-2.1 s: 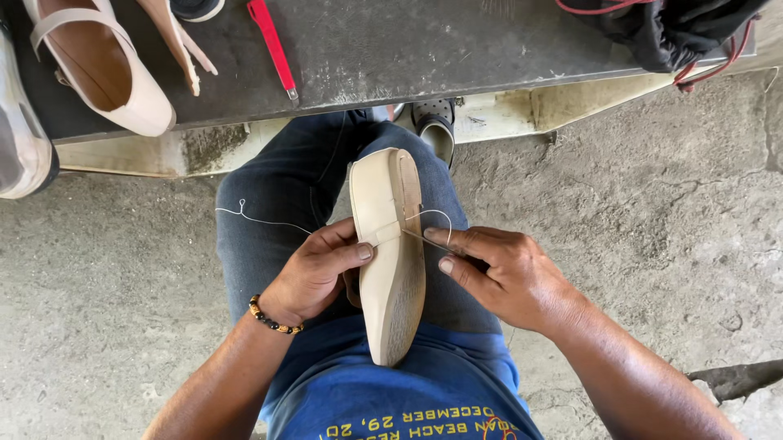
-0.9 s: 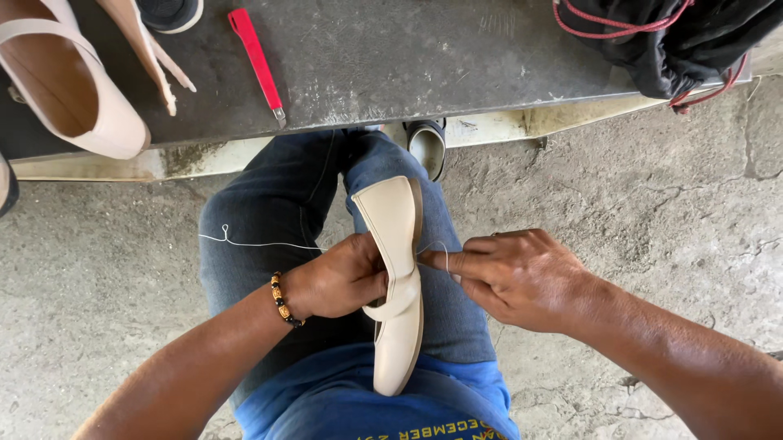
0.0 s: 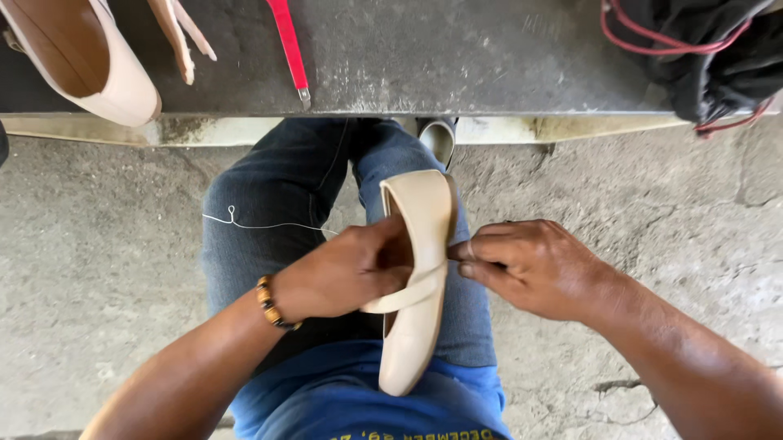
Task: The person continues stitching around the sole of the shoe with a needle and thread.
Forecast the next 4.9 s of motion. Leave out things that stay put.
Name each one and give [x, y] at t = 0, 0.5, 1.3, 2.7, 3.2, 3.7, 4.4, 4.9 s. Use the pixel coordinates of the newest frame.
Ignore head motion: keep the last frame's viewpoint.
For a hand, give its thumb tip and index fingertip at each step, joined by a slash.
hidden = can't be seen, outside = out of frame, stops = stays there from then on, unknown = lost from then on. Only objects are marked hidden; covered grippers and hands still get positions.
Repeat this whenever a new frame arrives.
cream Mary Jane shoe: [418, 279] [453, 289] [437, 292] [400, 281] [397, 281] [398, 282] [401, 291] [401, 290]
stitching awl needle: [455, 254] [498, 252] [477, 254] [462, 256] [446, 270] [525, 257] [461, 278] [454, 277]
white thread: [300, 226] [301, 233] [387, 257] [455, 233] [433, 256] [450, 231] [447, 240] [447, 241]
left hand: [412, 276]/[413, 251] [393, 268]/[393, 257] [384, 267]/[381, 257] [411, 260]/[404, 259] [299, 215]/[281, 183] [390, 262]/[379, 256] [414, 272]/[400, 263] [413, 271]/[401, 262]
right hand: [461, 264]/[461, 267] [485, 268]/[478, 270] [472, 265]/[479, 273] [419, 303]/[441, 279] [424, 293]/[434, 281] [522, 265]/[531, 240] [471, 288]/[460, 276] [464, 280]/[449, 272]

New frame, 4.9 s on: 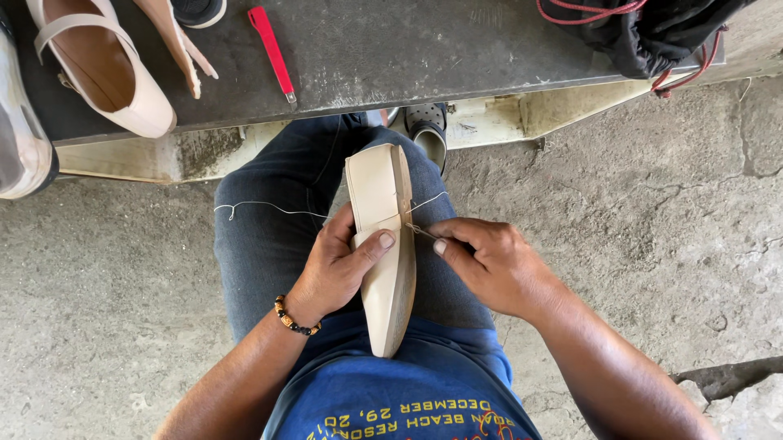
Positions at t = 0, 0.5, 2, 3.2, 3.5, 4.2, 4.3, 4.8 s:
cream Mary Jane shoe: [384, 251] [383, 250] [373, 255] [386, 252] [384, 251] [384, 252] [388, 251] [403, 249]
stitching awl needle: [432, 236] [429, 225] hidden [468, 206] [434, 229] [419, 238] [428, 235] [428, 231]
white thread: [422, 205] [427, 211] [515, 187] [417, 219] [428, 212] stops
left hand: [392, 230]/[383, 227] [392, 230]/[382, 226] [367, 232]/[366, 211] [353, 228]/[357, 221] [385, 254]/[381, 242] [378, 260]/[385, 242] [365, 266]/[391, 242] [406, 250]/[417, 226]
right hand: [440, 237]/[428, 234] [443, 225]/[429, 223] [782, 262]/[763, 213] [436, 217]/[440, 220] [453, 248]/[429, 224] [449, 247]/[421, 232] [460, 244]/[432, 230] [467, 233]/[432, 229]

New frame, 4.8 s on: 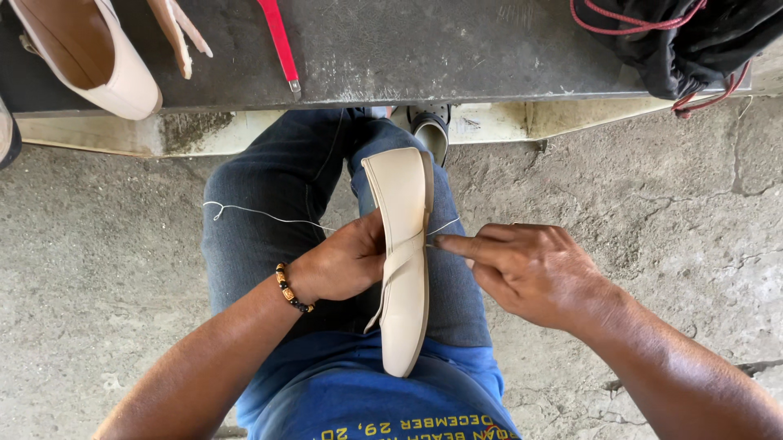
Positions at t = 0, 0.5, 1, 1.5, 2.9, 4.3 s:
stitching awl needle: [436, 246] [427, 237] [451, 241] [446, 237] [456, 238] hidden
white thread: [443, 226] [443, 226] [368, 231] [283, 230] [448, 228] [512, 217]
left hand: [407, 258]/[420, 233] [414, 256]/[424, 240] [334, 225]/[342, 224] [403, 253]/[414, 241] [396, 244]/[375, 215] [382, 238]/[358, 234]
right hand: [477, 252]/[439, 243] [449, 248]/[421, 239] [454, 246]/[450, 245] [433, 245]/[447, 248] [463, 248]/[457, 239] [649, 244]/[619, 200]

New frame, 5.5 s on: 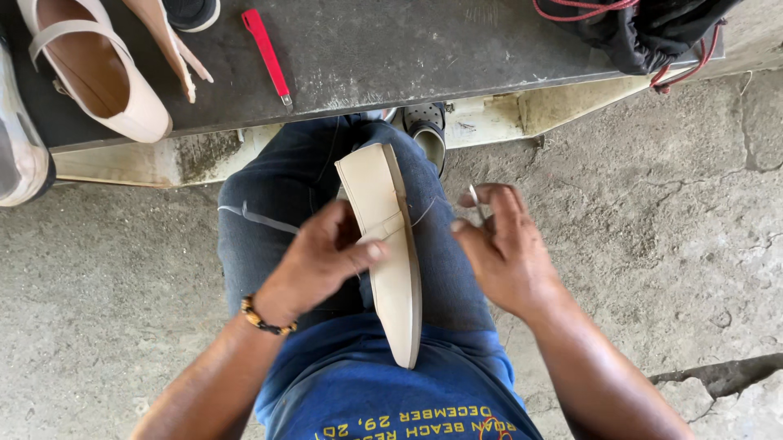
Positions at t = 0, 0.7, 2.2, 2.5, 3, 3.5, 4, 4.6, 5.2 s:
stitching awl needle: [477, 205] [418, 250] [432, 236] [435, 237] [466, 234] [438, 236] [434, 239] [439, 243] [437, 234]
white thread: [425, 211] [424, 236] [360, 221] [342, 214] [429, 233] [424, 233] [422, 235] [428, 233] [535, 222]
left hand: [385, 245]/[376, 225] [383, 259]/[382, 245] [348, 223]/[353, 216] [323, 216]/[336, 218] [387, 242]/[401, 235] [385, 239]/[388, 226] [332, 216]/[311, 189] [379, 230]/[376, 231] [372, 234]/[377, 229]
right hand: [454, 228]/[457, 216] [439, 265]/[418, 242] [447, 236]/[436, 237] [439, 242]/[442, 250] [426, 243]/[472, 245] [415, 277]/[437, 269] [438, 253]/[435, 246] [452, 245]/[443, 242] outside/[715, 253]

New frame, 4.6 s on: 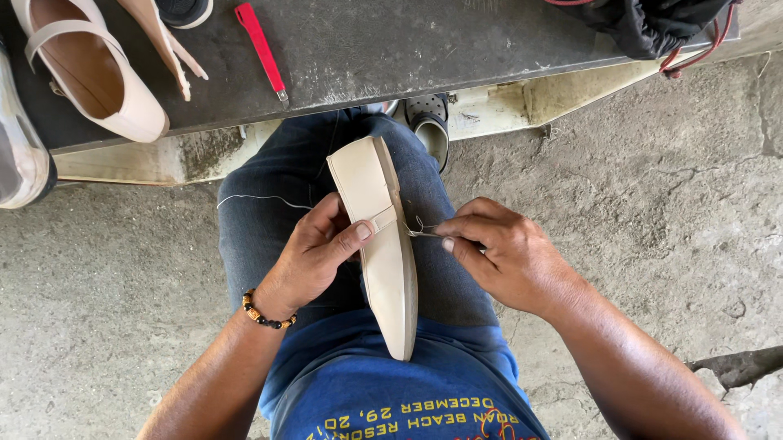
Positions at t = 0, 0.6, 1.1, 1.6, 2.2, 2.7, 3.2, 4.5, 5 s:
stitching awl needle: [433, 236] [431, 227] [430, 220] [413, 220] [458, 214] [452, 231] [417, 259] [411, 249] [434, 249]
white thread: [421, 226] [522, 216] [403, 225] [409, 234] [425, 215] [425, 236] [425, 236] [425, 236] [332, 235]
left hand: [372, 224]/[370, 225] [366, 228]/[371, 223] [369, 227]/[371, 244] [356, 226]/[344, 233] [393, 259]/[386, 235] [375, 267]/[382, 243] [381, 267]/[381, 252] [409, 264]/[406, 255] [301, 222]/[312, 230]
right hand: [446, 238]/[437, 235] outside/[712, 245] [425, 241]/[414, 216] [377, 257]/[419, 243] [467, 213]/[461, 203] [473, 252]/[453, 225] [443, 279]/[419, 252] [427, 248]/[417, 254] [436, 247]/[436, 249]

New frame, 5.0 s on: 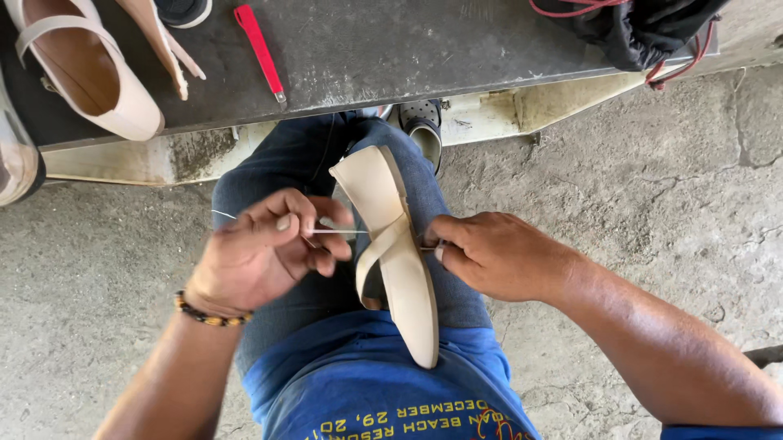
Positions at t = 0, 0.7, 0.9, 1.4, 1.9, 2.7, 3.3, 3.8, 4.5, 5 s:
cream Mary Jane shoe: [394, 252] [390, 248] [386, 251] [383, 250] [381, 247] [370, 250] [380, 248] stops
stitching awl needle: [433, 248] [434, 238] [472, 228] [435, 247] [433, 248] [436, 241] [438, 235] [416, 234] [486, 206] [414, 264]
white thread: [336, 231] [417, 237] [437, 236] [423, 238] [437, 237] [425, 239] [416, 240] [415, 247] [428, 229] [428, 232]
left hand: [302, 219]/[313, 227] [404, 270]/[402, 230] [398, 278]/[397, 234] [322, 209]/[317, 187] [389, 239]/[386, 242] [358, 242]/[368, 219] [361, 242]/[358, 256] [342, 244]/[327, 232] [382, 276]/[381, 258] [373, 277]/[379, 250]
right hand: [435, 246]/[434, 248] [438, 262]/[445, 254] [446, 265]/[449, 262] [435, 259]/[433, 247] [451, 255]/[439, 252] unknown

